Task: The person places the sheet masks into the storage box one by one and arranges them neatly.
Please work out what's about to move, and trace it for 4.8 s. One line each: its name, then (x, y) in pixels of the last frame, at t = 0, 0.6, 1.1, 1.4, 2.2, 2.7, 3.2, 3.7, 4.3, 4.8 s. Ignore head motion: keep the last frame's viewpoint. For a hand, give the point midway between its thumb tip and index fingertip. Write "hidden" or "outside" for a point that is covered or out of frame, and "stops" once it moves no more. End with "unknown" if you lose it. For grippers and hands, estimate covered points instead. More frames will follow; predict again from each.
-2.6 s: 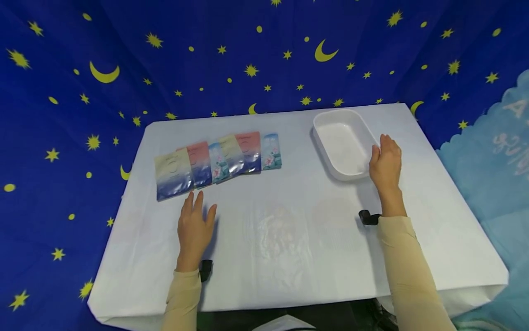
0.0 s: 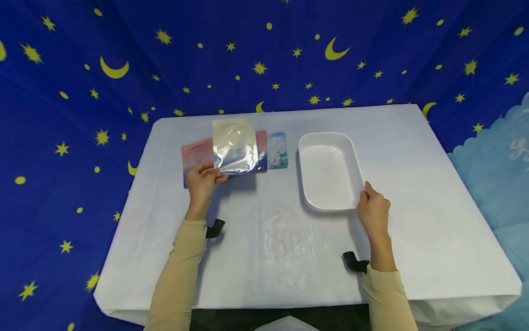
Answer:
yellow and navy sheet mask packet: (235, 146) (320, 167) (325, 178) stops
pink and navy sheet mask packet: (198, 157) (198, 157) (198, 157) (198, 157) (198, 163) (198, 161) (198, 163) (197, 156) (241, 143) (294, 146)
left hand: (216, 168) (304, 176) (309, 176) (271, 169) (186, 178) (184, 180) (184, 181) (186, 177) (226, 165) (275, 166)

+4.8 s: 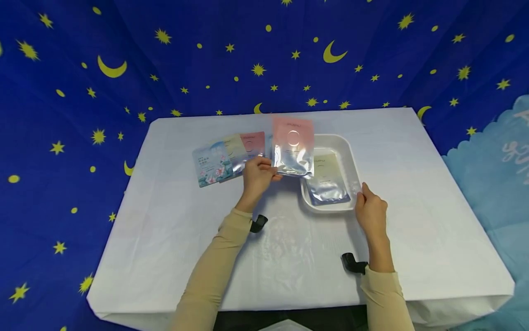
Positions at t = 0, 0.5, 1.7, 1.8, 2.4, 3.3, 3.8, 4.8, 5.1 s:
pink and navy sheet mask packet: (293, 147) (315, 163) (323, 179) stops
light blue floral sheet mask packet: (212, 164) (212, 164) (212, 164) (212, 164) (213, 163) (212, 163) (214, 160) (256, 148) (283, 151)
left hand: (273, 167) (299, 177) (264, 172) (247, 170) (199, 175) (195, 177) (197, 172) (236, 161) (262, 162)

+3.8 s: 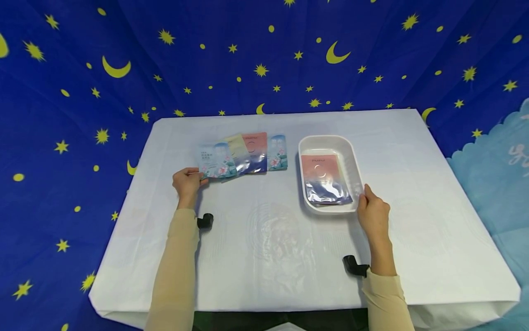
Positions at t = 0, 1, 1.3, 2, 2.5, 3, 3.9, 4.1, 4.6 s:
light blue floral sheet mask packet: (216, 160) (258, 148) (285, 151) (316, 162) (325, 172) (328, 178) stops
left hand: (199, 172) (238, 162) (264, 163) (296, 172) (309, 175) (287, 171) (221, 172) stops

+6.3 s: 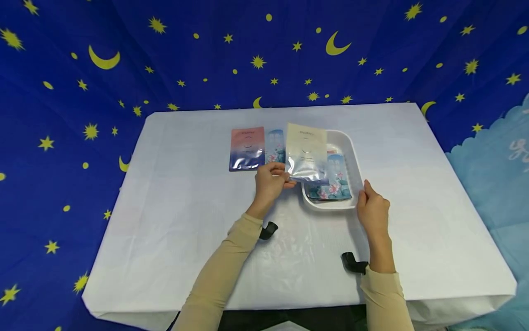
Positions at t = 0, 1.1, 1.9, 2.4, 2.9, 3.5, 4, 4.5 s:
yellow and navy sheet mask packet: (307, 154) (326, 178) stops
pink and navy sheet mask packet: (247, 149) (247, 149) (248, 149) (248, 148) (247, 150) (263, 139) (293, 145) (318, 159)
left hand: (286, 171) (289, 170) (232, 161) (229, 165) (230, 163) (244, 156) (274, 162) (298, 172)

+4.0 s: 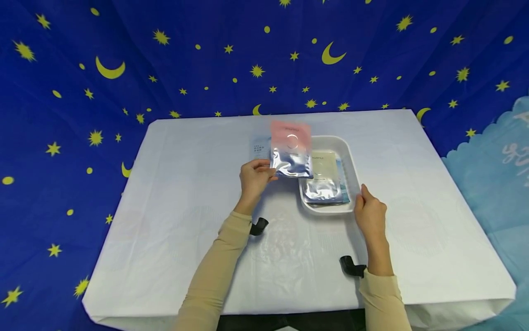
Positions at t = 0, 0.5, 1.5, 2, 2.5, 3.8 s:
pink and navy sheet mask packet: (291, 149) (315, 163) (324, 178) stops
light blue floral sheet mask packet: (261, 148) (261, 148) (261, 148) (266, 153) (264, 153) (296, 149)
left hand: (272, 166) (296, 176) (274, 164) (253, 166) (248, 168) (276, 164)

